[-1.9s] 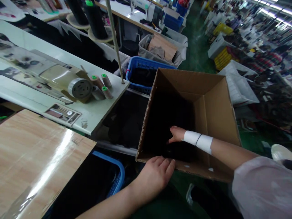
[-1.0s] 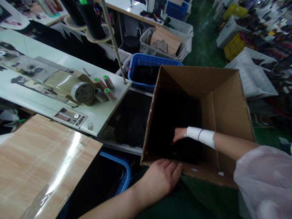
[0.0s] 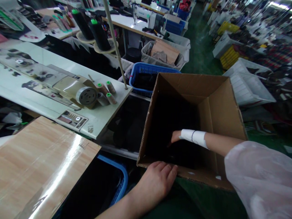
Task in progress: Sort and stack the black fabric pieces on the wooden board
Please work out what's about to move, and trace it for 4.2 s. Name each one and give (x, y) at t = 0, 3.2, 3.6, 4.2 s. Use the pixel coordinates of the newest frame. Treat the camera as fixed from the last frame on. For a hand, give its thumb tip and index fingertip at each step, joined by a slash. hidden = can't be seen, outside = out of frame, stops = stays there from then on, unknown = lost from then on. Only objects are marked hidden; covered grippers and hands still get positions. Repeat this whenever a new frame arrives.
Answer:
stack of black fabric pieces: hidden outside (64, 199) (62, 205)
large open cardboard box: (191, 127) (155, 142) stops
left hand: (173, 177)/(177, 168) outside outside/(47, 208) outside

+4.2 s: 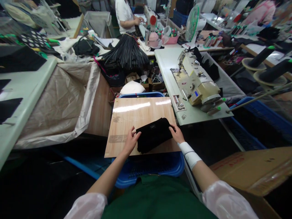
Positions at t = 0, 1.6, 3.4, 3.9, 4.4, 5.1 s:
stack of black fabric pieces: (154, 134) (154, 132) (161, 126) (161, 126) (161, 126) (159, 126)
large open cardboard box: (258, 179) (258, 179) (258, 179) outside outside (271, 183)
left hand: (140, 133)/(136, 126) (146, 125)/(146, 129) unknown

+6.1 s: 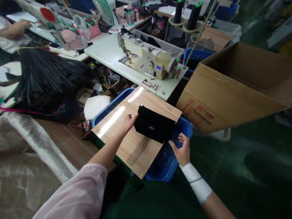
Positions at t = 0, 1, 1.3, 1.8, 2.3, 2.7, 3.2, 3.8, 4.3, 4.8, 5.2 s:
stack of black fabric pieces: (154, 124) (154, 125) (155, 125) (154, 125) (154, 124) (154, 124) (148, 123) (149, 123) (144, 125) (136, 130) (139, 128)
left hand: (138, 114)/(135, 115) (153, 136)/(160, 126) (156, 132)/(159, 126) (157, 122)/(151, 124) (153, 119)/(155, 121) (154, 128)/(160, 120) (150, 134)/(153, 126) (136, 116)/(140, 123) (143, 122)/(142, 116) (136, 133)/(124, 121) (140, 131)/(124, 119)
right hand: (170, 141)/(179, 133) (169, 140)/(165, 129) (168, 136)/(167, 128) (173, 124)/(171, 124) (166, 133)/(164, 131) (169, 125)/(169, 124) (158, 129)/(163, 119) (157, 126)/(159, 119) (150, 123)/(151, 116) (149, 128)/(149, 127) (153, 129)/(152, 126)

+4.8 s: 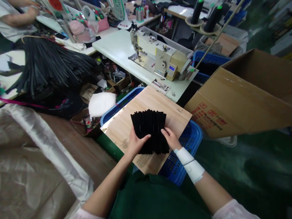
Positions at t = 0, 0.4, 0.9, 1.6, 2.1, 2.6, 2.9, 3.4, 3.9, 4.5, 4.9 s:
right hand: (162, 130)/(161, 128) (165, 130)/(164, 128) (162, 131)/(163, 128) (155, 130)/(159, 131) (163, 131)/(162, 127) (153, 134)/(155, 131) (163, 133)/(162, 130) (162, 134)/(159, 134) (156, 131)/(157, 132) (151, 131)/(156, 132) (163, 131)/(162, 128)

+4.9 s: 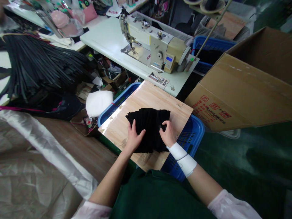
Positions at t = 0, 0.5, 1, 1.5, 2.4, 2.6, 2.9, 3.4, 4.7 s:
left hand: (144, 129)/(134, 120) (146, 131)/(136, 120) (147, 132)/(137, 120) (150, 131)/(137, 119) (147, 130)/(136, 120) (146, 130)/(135, 120) (149, 130)/(136, 119) (140, 131)/(134, 120) (147, 130)/(138, 120)
right hand: (162, 129)/(160, 126) (150, 128)/(154, 128) (152, 127)/(151, 128) (151, 126)/(155, 128) (152, 127)/(154, 127) (157, 125)/(156, 127) (154, 128)/(156, 126) (160, 128)/(156, 125) (147, 126)/(154, 126)

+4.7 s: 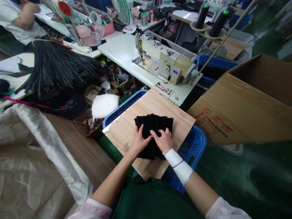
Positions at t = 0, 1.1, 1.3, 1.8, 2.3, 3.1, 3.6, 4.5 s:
left hand: (151, 135)/(143, 125) (152, 136)/(144, 125) (143, 133)/(141, 125) (142, 132)/(142, 125) (147, 137)/(143, 125) (142, 134)/(143, 125) (151, 137)/(146, 125) (144, 135)/(141, 124)
right hand: (152, 131)/(157, 132) (157, 133)/(158, 131) (163, 134)/(161, 134) (166, 133)/(163, 130) (166, 132)/(163, 130) (163, 134)/(160, 132) (153, 134)/(157, 131) (160, 135)/(160, 133)

